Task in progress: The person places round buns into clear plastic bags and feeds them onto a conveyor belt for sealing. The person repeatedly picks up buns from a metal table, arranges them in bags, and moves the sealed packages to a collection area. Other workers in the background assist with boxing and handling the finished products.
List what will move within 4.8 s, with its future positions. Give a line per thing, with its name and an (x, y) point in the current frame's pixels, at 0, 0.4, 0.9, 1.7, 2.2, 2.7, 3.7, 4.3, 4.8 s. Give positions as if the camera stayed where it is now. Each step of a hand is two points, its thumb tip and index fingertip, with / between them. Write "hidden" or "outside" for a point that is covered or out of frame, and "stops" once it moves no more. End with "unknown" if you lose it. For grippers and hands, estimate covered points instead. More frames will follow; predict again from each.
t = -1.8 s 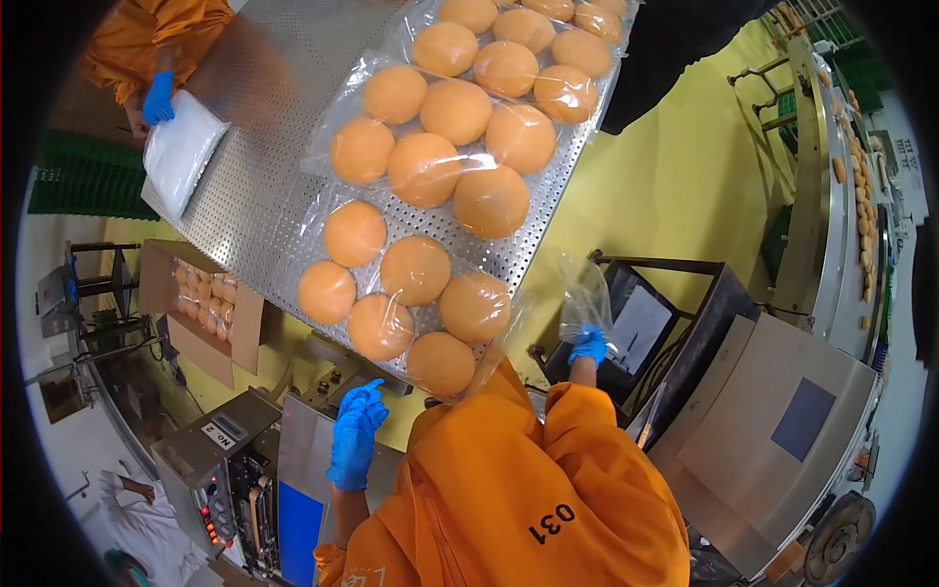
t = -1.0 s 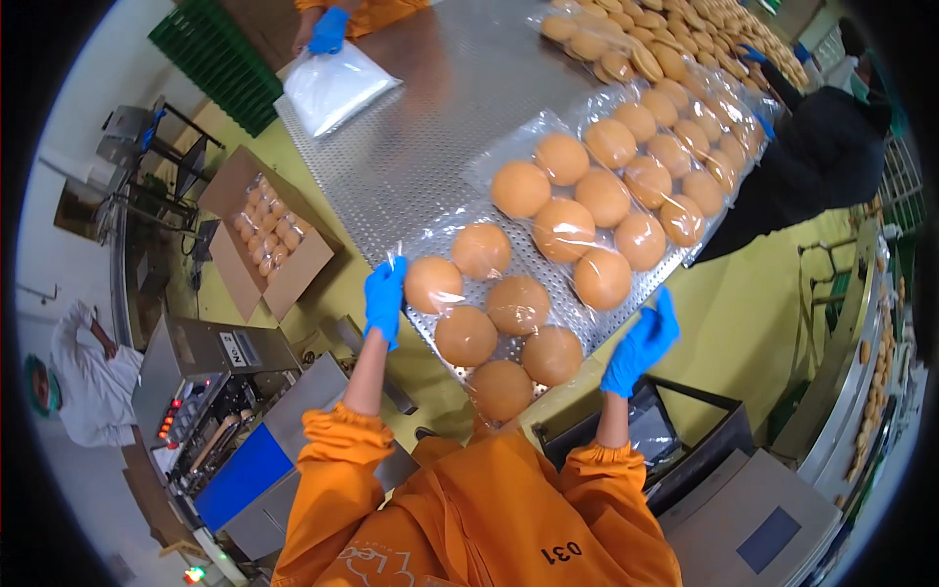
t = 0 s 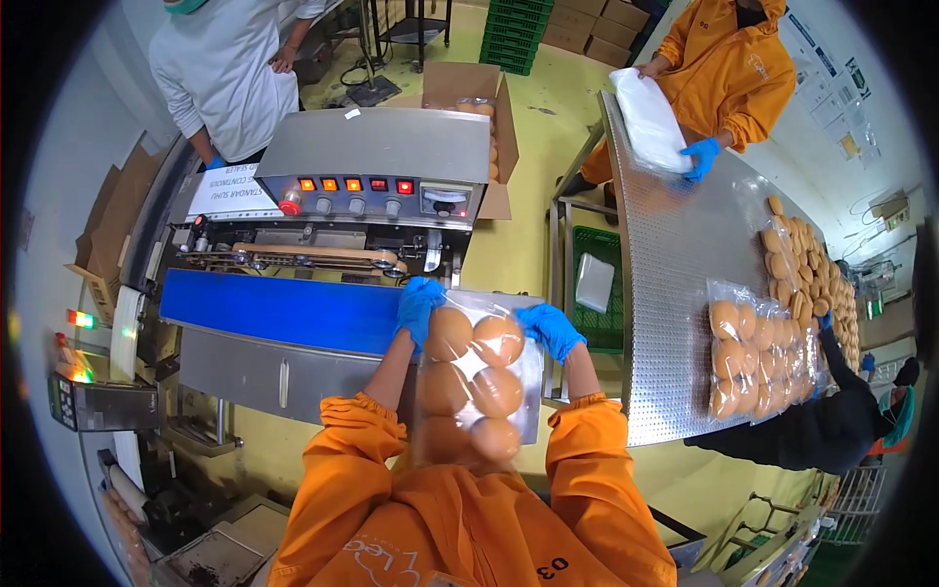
clear bag of six buns: (471, 382) (447, 386) (460, 369) (449, 360) (403, 354) (345, 346) (239, 332) (192, 326) (165, 332)
left hand: (439, 287)/(437, 291) (433, 298)/(438, 300) (420, 283)/(428, 282) (403, 285)/(405, 286) (353, 283)/(358, 283) (322, 325)/(322, 317) (237, 340)/(248, 340) (209, 334)/(219, 334) (192, 344)/(202, 342)
right hand: (527, 311)/(525, 313) (521, 314)/(517, 321) (514, 277)/(506, 285) (514, 273)/(509, 285) (461, 263)/(458, 274) (398, 339)/(407, 337) (293, 355)/(300, 348) (258, 346)/(264, 341) (232, 346)/(239, 343)

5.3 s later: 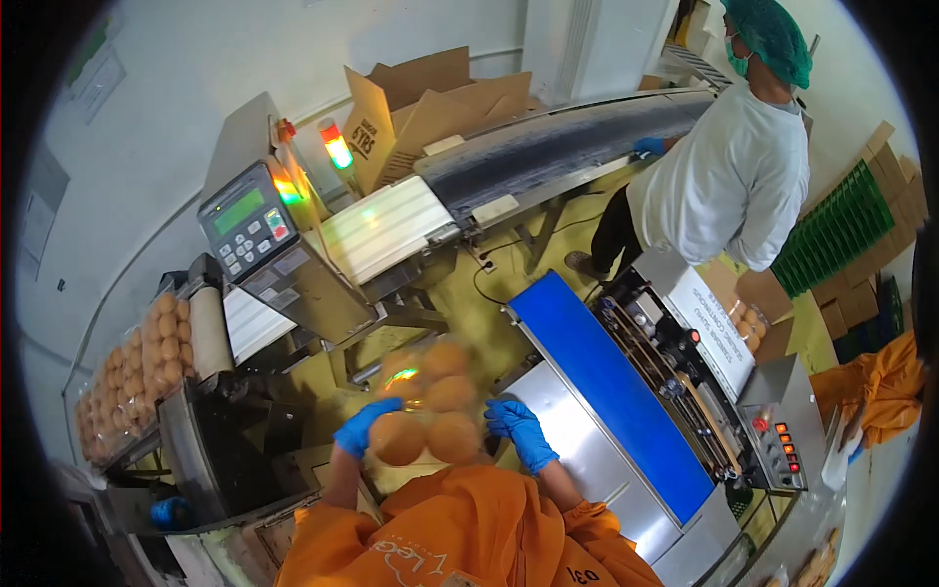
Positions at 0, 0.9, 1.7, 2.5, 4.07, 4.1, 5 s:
clear bag of six buns: (423, 404) (821, 311) stops
clear bag of six buns: outside outside outside outside (670, 544) (670, 543) (682, 539)
left hand: (394, 403)/(403, 404) (472, 423)/(481, 422) (686, 557)/(682, 558) (721, 563)/(714, 562) (710, 484)/(708, 484) (708, 484)/(706, 484) (708, 475)/(707, 477)
right hand: (496, 412)/(493, 408) (575, 435)/(566, 432) (740, 579)/(747, 585) outside (735, 508)/(726, 507) (733, 508)/(725, 507) (739, 509)/(733, 508)

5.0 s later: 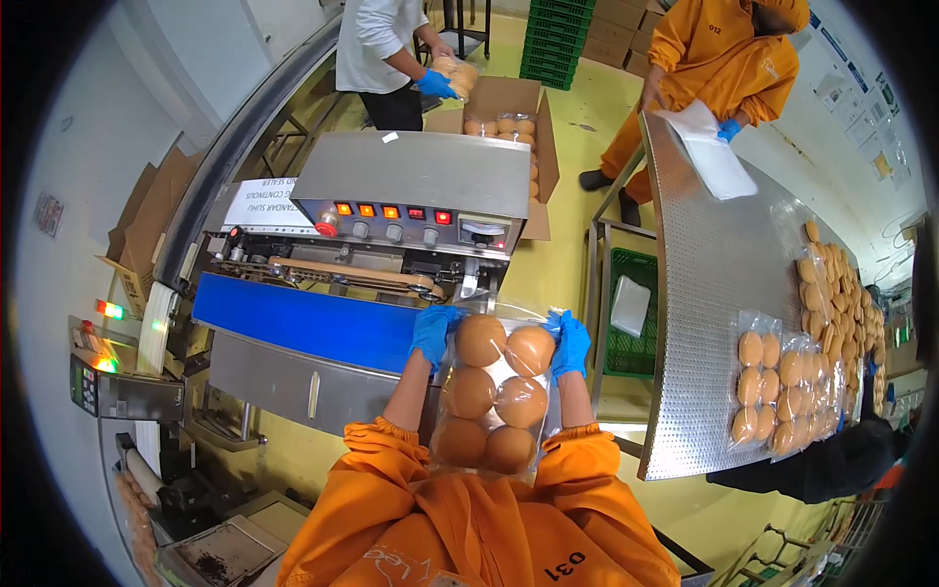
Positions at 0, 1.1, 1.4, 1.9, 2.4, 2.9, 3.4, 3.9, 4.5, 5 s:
clear bag of six buns: (494, 395) (383, 369) (334, 367) (283, 352) (265, 343) (245, 339) (220, 357) (97, 431) (187, 281) (187, 281)
left hand: (452, 311)/(459, 311) (355, 343)/(355, 328) (323, 365)/(330, 352) (285, 359)/(294, 354) (257, 349)/(269, 345) (232, 345)/(242, 340) (213, 373)/(222, 366) (173, 472)/(178, 469) (190, 417)/(199, 415) (357, 407)/(381, 397)
right hand: (564, 311)/(557, 315) (444, 354)/(459, 358) (381, 382)/(391, 374) (332, 373)/(339, 367) (304, 363)/(312, 359) (272, 354)/(281, 351) (247, 369)/(258, 366) (235, 397)/(234, 398) (251, 378)/(250, 380) (437, 376)/(433, 374)

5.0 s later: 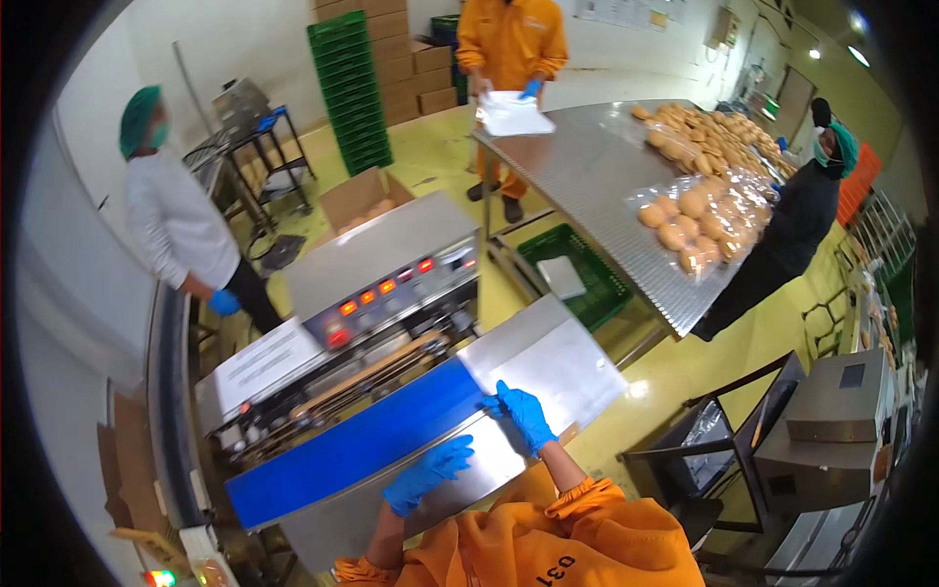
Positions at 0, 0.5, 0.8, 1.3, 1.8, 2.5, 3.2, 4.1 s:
clear bag of six buns: (678, 235) (659, 237) (658, 252) (630, 286) (553, 380) (545, 369) (506, 389) (423, 442)
left hand: (462, 462)/(470, 444) (571, 361)/(575, 358) (597, 307)/(600, 309) (579, 287)/(580, 287) (477, 349)/(482, 349) (464, 351)/(470, 347) (412, 383)/(415, 380) (394, 477)/(392, 477)
right hand: (496, 393)/(489, 399) (626, 248)/(639, 226) (633, 287)/(640, 262) (602, 252)/(604, 261) (528, 313)/(527, 319) (530, 293)/(530, 301) (492, 307)/(493, 317) (451, 448)/(445, 430)

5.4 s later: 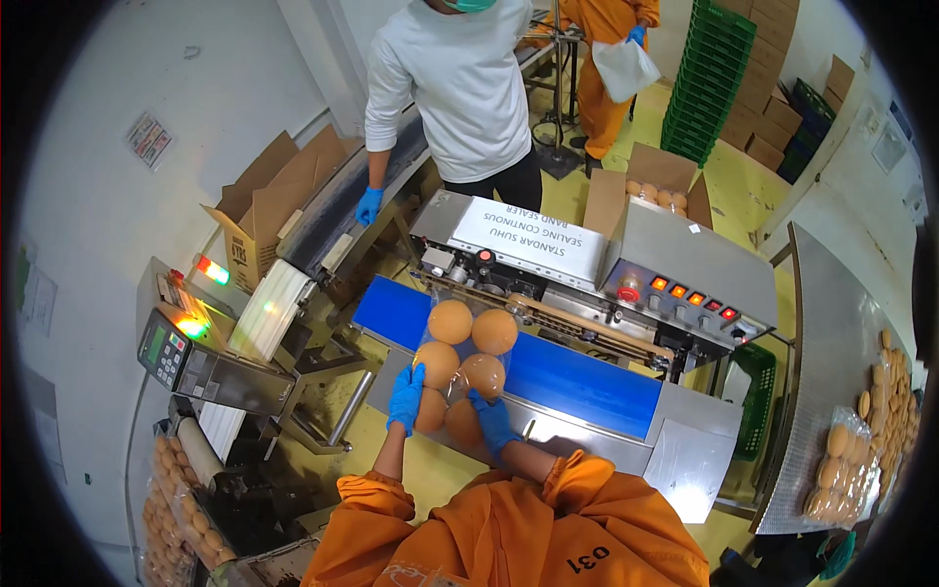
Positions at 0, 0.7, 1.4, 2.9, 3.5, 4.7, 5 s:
clear bag of six buns: (459, 370) (420, 386) (420, 388) (691, 127) stops
left hand: (423, 368)/(412, 368) (397, 397)/(393, 397) (421, 411)/(428, 403) (295, 424)/(296, 423) (339, 408)/(343, 401) (580, 465)/(596, 434) (606, 467)/(622, 437)
right hand: (473, 392)/(473, 391) (449, 406)/(452, 402) (728, 308)/(738, 273) (318, 430)/(312, 421) (381, 433)/(382, 420) (580, 541)/(578, 535) (653, 505)/(651, 499)

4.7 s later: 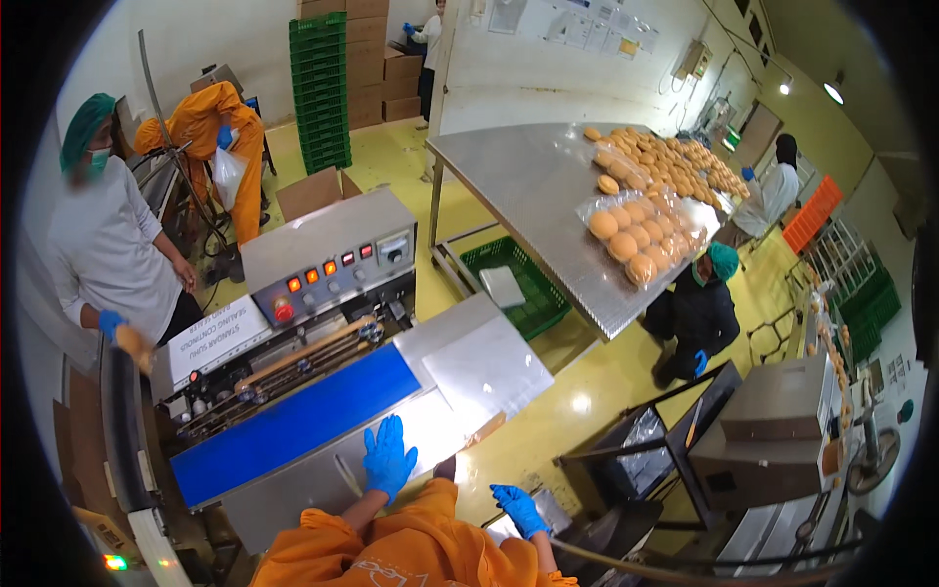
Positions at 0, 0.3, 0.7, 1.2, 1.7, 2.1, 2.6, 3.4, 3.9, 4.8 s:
left hand: (415, 450)/(396, 420) (435, 432)/(418, 403) (432, 419)/(413, 393) (390, 422)/(362, 417) (402, 424)/(376, 419) unknown
right hand: (497, 490)/(493, 488) (500, 416)/(496, 414) (513, 360)/(527, 342) (544, 291)/(561, 264) (551, 284)/(565, 255) unknown

